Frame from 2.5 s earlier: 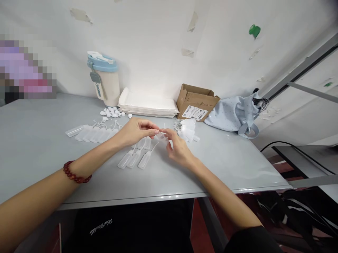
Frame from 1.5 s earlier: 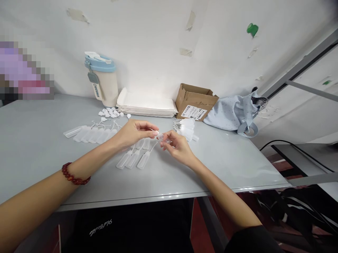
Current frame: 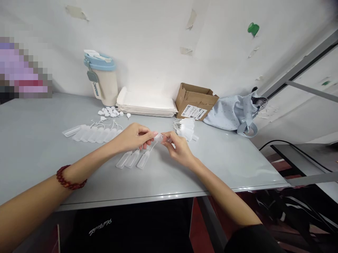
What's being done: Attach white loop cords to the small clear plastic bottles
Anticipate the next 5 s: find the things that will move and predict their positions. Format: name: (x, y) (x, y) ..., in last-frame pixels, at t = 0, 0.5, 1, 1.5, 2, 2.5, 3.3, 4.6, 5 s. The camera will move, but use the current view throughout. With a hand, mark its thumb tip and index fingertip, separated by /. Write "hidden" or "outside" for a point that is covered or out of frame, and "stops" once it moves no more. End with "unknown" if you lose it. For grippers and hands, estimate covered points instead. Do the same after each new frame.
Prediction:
small clear plastic bottle: (163, 138) (165, 138) (164, 139) (166, 140) (165, 138) (164, 139) (191, 124) hidden hidden
small white bottle cap: (157, 136) (158, 136) (157, 136) (159, 137) (158, 135) (158, 136) (186, 122) hidden hidden
left hand: (161, 135)/(150, 145) (159, 139)/(160, 138) (161, 135)/(153, 147) (158, 138)/(161, 141) (161, 137)/(159, 138) (162, 138)/(160, 140) (131, 117)/(132, 119) (126, 123)/(135, 119) (125, 124)/(133, 120)
right hand: (164, 142)/(164, 144) (164, 139)/(167, 140) (167, 141)/(162, 141) (165, 138)/(169, 138) (163, 138)/(166, 136) (161, 142)/(160, 144) (192, 125)/(189, 121) (145, 167)/(149, 150) (136, 174)/(148, 154)

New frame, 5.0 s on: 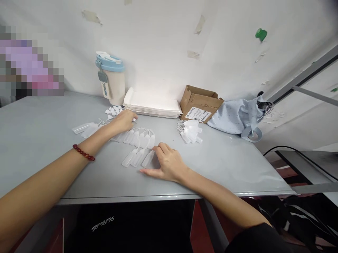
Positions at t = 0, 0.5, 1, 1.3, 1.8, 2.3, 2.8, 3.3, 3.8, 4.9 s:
small clear plastic bottle: (148, 159) (156, 149) (160, 143) (163, 141) (162, 142) (160, 144) (163, 141) (167, 139) stops
small white bottle cap: (134, 119) (139, 116) (161, 127) (163, 129) (162, 131) (158, 134) (158, 133) (159, 133) (160, 133) (159, 136)
left hand: (130, 123)/(137, 120) (139, 119)/(140, 117) (166, 130)/(164, 131) (165, 131)/(165, 132) (164, 130)/(164, 132) (160, 133)/(159, 136) (159, 132)/(157, 134) (161, 136)/(160, 133) (162, 131)/(161, 130) (162, 140)/(158, 135)
right hand: (140, 173)/(152, 153) (151, 157)/(158, 144) (157, 150)/(164, 132) (159, 149)/(165, 132) (160, 151)/(163, 129) (159, 154)/(157, 134) (164, 148)/(160, 137) (165, 142)/(161, 145) (163, 143)/(162, 138) (165, 144)/(164, 136)

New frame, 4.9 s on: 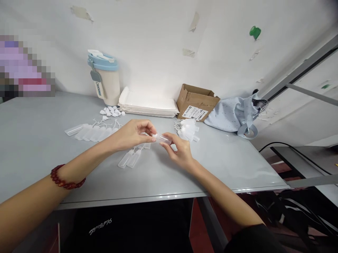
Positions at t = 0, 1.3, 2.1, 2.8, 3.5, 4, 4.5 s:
small clear plastic bottle: (163, 140) (166, 139) (165, 141) (195, 116) (190, 121) hidden hidden
small white bottle cap: (155, 136) (159, 136) (158, 139) (190, 113) (184, 120) hidden hidden
left hand: (158, 140)/(155, 135) (162, 137)/(158, 142) (161, 138)/(152, 149) (140, 115)/(140, 115) (130, 109)/(129, 108) (111, 111)/(113, 111) (114, 116)/(117, 114)
right hand: (162, 143)/(161, 135) (163, 140)/(160, 140) (162, 143)/(160, 139) (199, 117)/(194, 113) (198, 116)/(200, 117) (195, 118)/(193, 118) (167, 135)/(165, 136)

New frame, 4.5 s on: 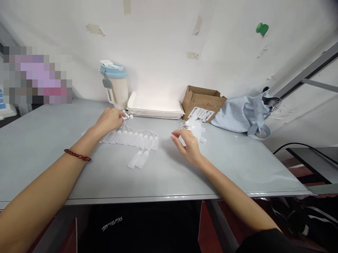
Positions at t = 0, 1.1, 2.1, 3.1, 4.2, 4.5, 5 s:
small clear plastic bottle: (142, 160) (143, 161) (155, 147) (158, 143) (161, 139) stops
small white bottle cap: hidden (126, 115) (147, 125) (154, 132) stops
left hand: (123, 119)/(125, 117) (126, 118)/(128, 116) (149, 126)/(149, 122) (156, 133)/(156, 130) stops
right hand: (173, 136)/(171, 137) (133, 174)/(147, 155) (151, 155)/(157, 136) (161, 147)/(153, 132) (160, 146)/(157, 132) (162, 144)/(156, 133) (161, 144)/(159, 136)

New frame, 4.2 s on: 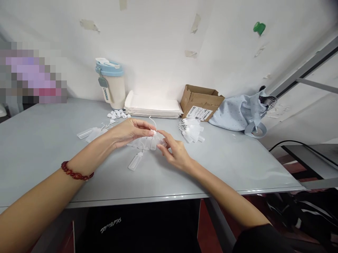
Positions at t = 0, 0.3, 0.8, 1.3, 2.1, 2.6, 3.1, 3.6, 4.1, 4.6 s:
left hand: (156, 134)/(155, 130) (155, 132)/(154, 129) (156, 134)/(154, 130) (156, 134)/(156, 131) (158, 133)/(156, 129) (158, 135)/(156, 130) (160, 132)/(156, 137) (158, 137)/(158, 138) (159, 133)/(159, 134) (158, 140)/(160, 140)
right hand: (159, 146)/(156, 132) (160, 144)/(155, 133) (160, 144)/(157, 136) (160, 142)/(157, 139) (163, 138)/(159, 142) (164, 136)/(161, 142) (164, 137)/(160, 136) (165, 135)/(163, 144) (165, 134)/(163, 142) (164, 136)/(164, 145)

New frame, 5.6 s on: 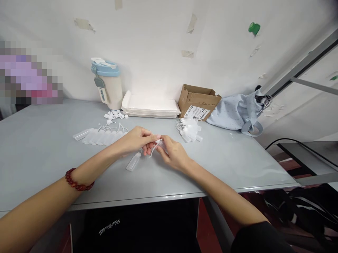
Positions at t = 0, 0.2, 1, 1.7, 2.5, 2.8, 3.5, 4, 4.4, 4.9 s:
small clear plastic bottle: (162, 141) (164, 142) (168, 143) (167, 144) (169, 143) (167, 142) (168, 142) (192, 120) (193, 120) hidden
small white bottle cap: (157, 140) (159, 141) (163, 142) (163, 143) (164, 141) (163, 141) (162, 140) (187, 116) (188, 119) hidden
left hand: (164, 139)/(152, 147) (165, 140)/(155, 149) (164, 143)/(166, 146) (165, 144)/(159, 153) (164, 141)/(163, 144) (166, 142)/(158, 151) (165, 142)/(162, 146) (146, 122)/(145, 126) (139, 117)/(138, 120) (96, 115)/(95, 116)
right hand: (156, 147)/(156, 141) (158, 144)/(160, 146) (166, 136)/(171, 146) (166, 139)/(169, 146) (166, 134)/(171, 144) (166, 134)/(171, 145) (165, 131)/(168, 143) (192, 118)/(194, 116) (198, 116)/(195, 112) (167, 132)/(164, 133)

